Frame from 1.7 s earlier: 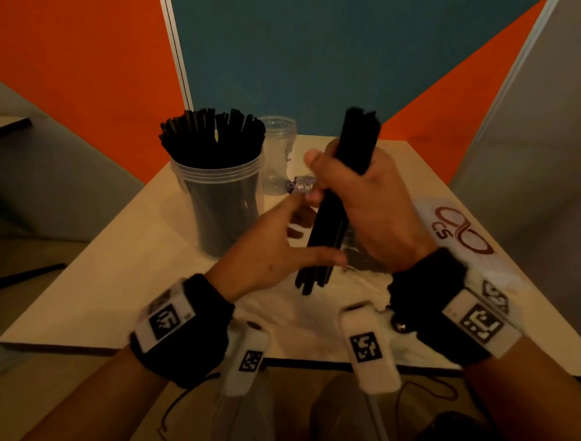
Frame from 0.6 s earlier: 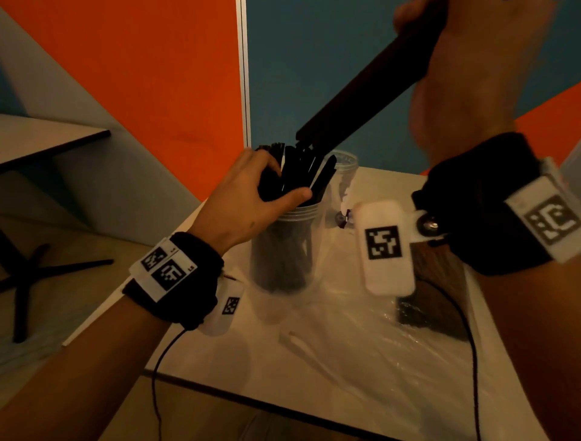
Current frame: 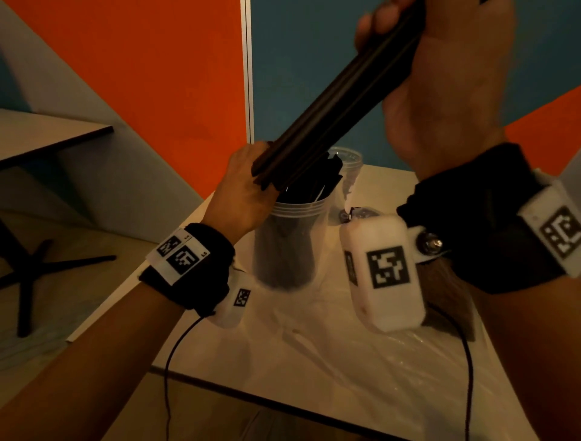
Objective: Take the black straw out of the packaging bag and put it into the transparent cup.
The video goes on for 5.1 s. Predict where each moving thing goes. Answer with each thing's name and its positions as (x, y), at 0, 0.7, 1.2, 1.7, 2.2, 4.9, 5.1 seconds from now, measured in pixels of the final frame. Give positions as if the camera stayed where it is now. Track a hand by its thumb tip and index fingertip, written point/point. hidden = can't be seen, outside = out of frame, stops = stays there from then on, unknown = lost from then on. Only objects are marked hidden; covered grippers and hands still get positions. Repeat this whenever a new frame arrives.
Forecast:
bundle of black straws: hidden (385, 104) (304, 158) hidden hidden hidden hidden

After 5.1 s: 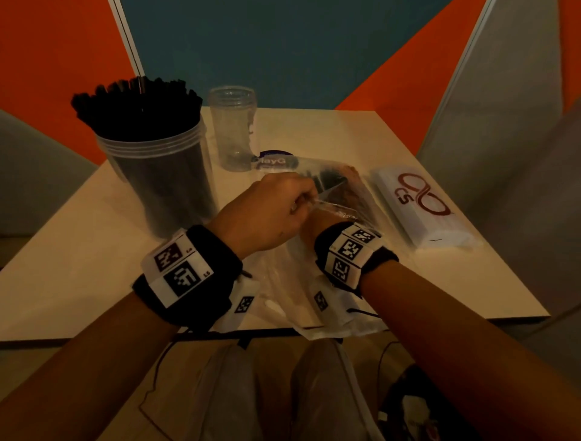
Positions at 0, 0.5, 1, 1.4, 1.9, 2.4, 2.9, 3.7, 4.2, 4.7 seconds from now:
bundle of black straws: (325, 198) (306, 236) (336, 226) (289, 197) (280, 197) (271, 202) outside outside (169, 74) (131, 94)
left hand: (312, 201)/(318, 200) (286, 207)/(297, 200) (350, 245)/(355, 224) (317, 191)/(325, 176) (309, 223)/(306, 217) (302, 226)/(303, 216) (153, 96)/(143, 82) (130, 90)/(138, 81) (112, 75)/(135, 81) (114, 77)/(132, 91)
right hand: (321, 240)/(328, 248) (328, 254)/(324, 256) (317, 229)/(328, 212) (245, 173)/(281, 118) (250, 152)/(256, 145) (234, 158)/(241, 160) outside outside (117, 16)/(136, 17) (97, 24)/outside

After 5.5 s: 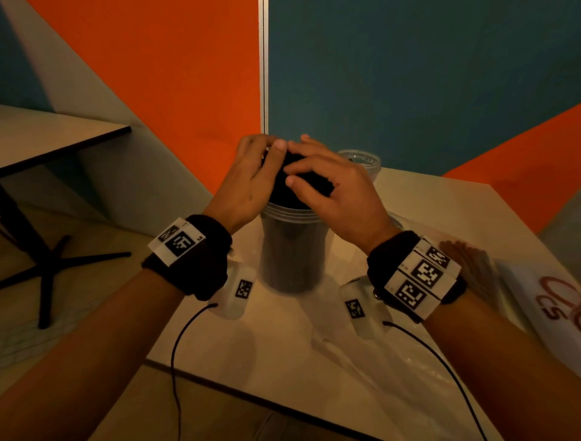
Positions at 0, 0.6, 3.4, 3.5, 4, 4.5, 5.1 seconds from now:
bundle of black straws: hidden hidden hidden (441, 296) (487, 380) (496, 336) (447, 279)
clear plastic packaging bag: (404, 327) (404, 327) (406, 315) (403, 313) (401, 320) stops
left hand: (280, 141)/(285, 145) (298, 195)/(284, 124) (450, 293)/(444, 297) (447, 292)/(440, 294) (451, 403)/(482, 306) (477, 343)/(483, 311) (464, 334)/(462, 277)
right hand: (291, 178)/(285, 163) (307, 201)/(306, 163) (420, 303)/(418, 299) (419, 314)/(417, 306) (493, 388)/(522, 403) (498, 357)/(477, 332) (425, 258)/(426, 255)

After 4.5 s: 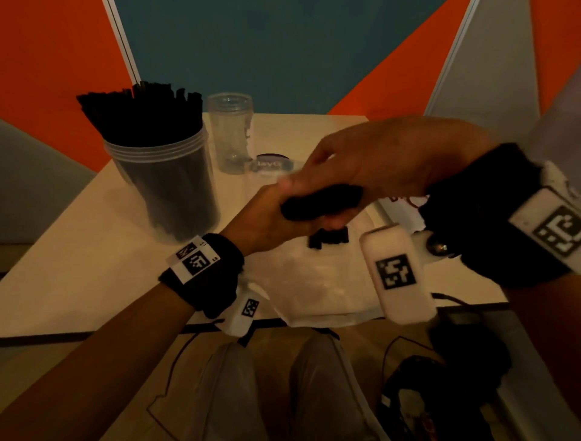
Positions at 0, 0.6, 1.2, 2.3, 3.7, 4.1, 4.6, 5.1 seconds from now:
bundle of black straws: (320, 204) (292, 176) (284, 171) (188, 23) hidden hidden hidden hidden
left hand: (322, 220)/(323, 195) (315, 217)/(307, 174) (306, 209)/(305, 175) (151, 109)/(158, 85) (129, 100)/(84, 56) (145, 132)/(115, 77) (138, 119)/(84, 57) (164, 116)/(160, 114)
right hand: (283, 198)/(303, 202) (266, 161)/(269, 159) (259, 143)/(267, 137) outside (121, 84)/(119, 58) (130, 137)/(150, 105) (135, 135)/(155, 66) (203, 110)/(205, 96)

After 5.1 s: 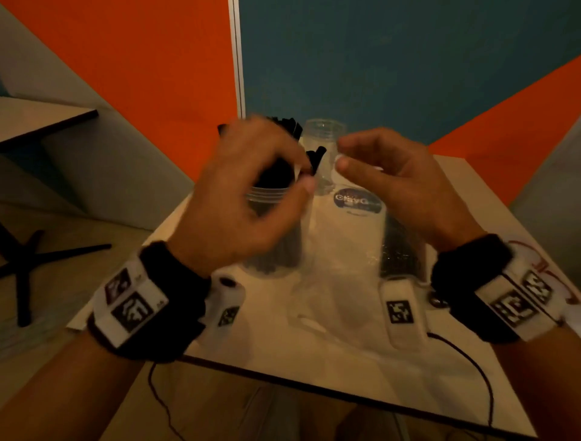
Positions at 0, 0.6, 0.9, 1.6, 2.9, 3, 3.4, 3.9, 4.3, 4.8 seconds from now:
bundle of black straws: (402, 246) (402, 246) (402, 246) (406, 236) (457, 278) (416, 247) (413, 255) (449, 176) (374, 64) (335, 76)
clear plastic packaging bag: (372, 277) (387, 280) (391, 285) (390, 288) (381, 282) stops
left hand: (312, 175)/(303, 168) (394, 247)/(392, 249) (408, 252)/(409, 253) (408, 260)/(407, 263) (451, 280)/(464, 256) (438, 257)/(443, 252) (429, 273)/(439, 250) (388, 216)/(367, 183) (296, 153)/(289, 121) (283, 128)/(288, 118)
right hand: (337, 162)/(337, 145) (370, 292)/(370, 282) (376, 266)/(382, 264) (390, 262)/(397, 263) (436, 267)/(451, 281) (505, 220)/(440, 222) (381, 219)/(386, 207) (425, 118)/(431, 137) outside/(370, 13) (315, 16)/(318, 33)

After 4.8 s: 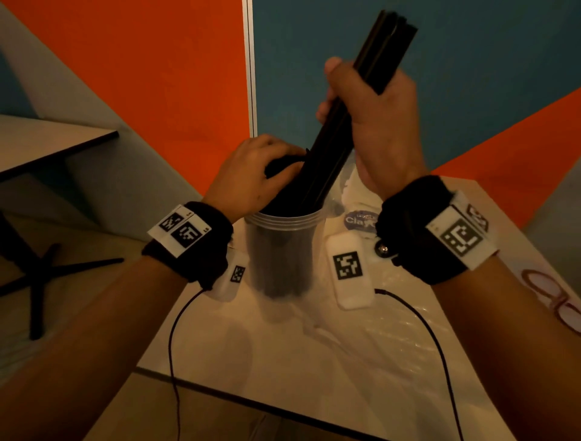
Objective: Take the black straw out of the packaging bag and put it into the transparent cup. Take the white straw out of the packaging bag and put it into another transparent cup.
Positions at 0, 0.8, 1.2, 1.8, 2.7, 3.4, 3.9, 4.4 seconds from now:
empty transparent cup: (339, 170) (339, 170) (339, 170) (339, 170) (339, 170) (339, 170) (339, 170) (332, 181)
left hand: (298, 161)/(302, 150) (291, 156)/(296, 156) (291, 154)/(298, 158) (289, 162)/(276, 131) (292, 190)/(260, 130) (327, 246)/(322, 215) (385, 353)/(373, 307) (326, 287)/(327, 265)
right hand: (332, 66)/(334, 80) (286, 155)/(275, 138) (292, 159)/(293, 138) (282, 214)/(316, 144) (275, 209)/(330, 143) (365, 238)/(362, 203) (412, 273)/(408, 262) (338, 174)/(334, 150)

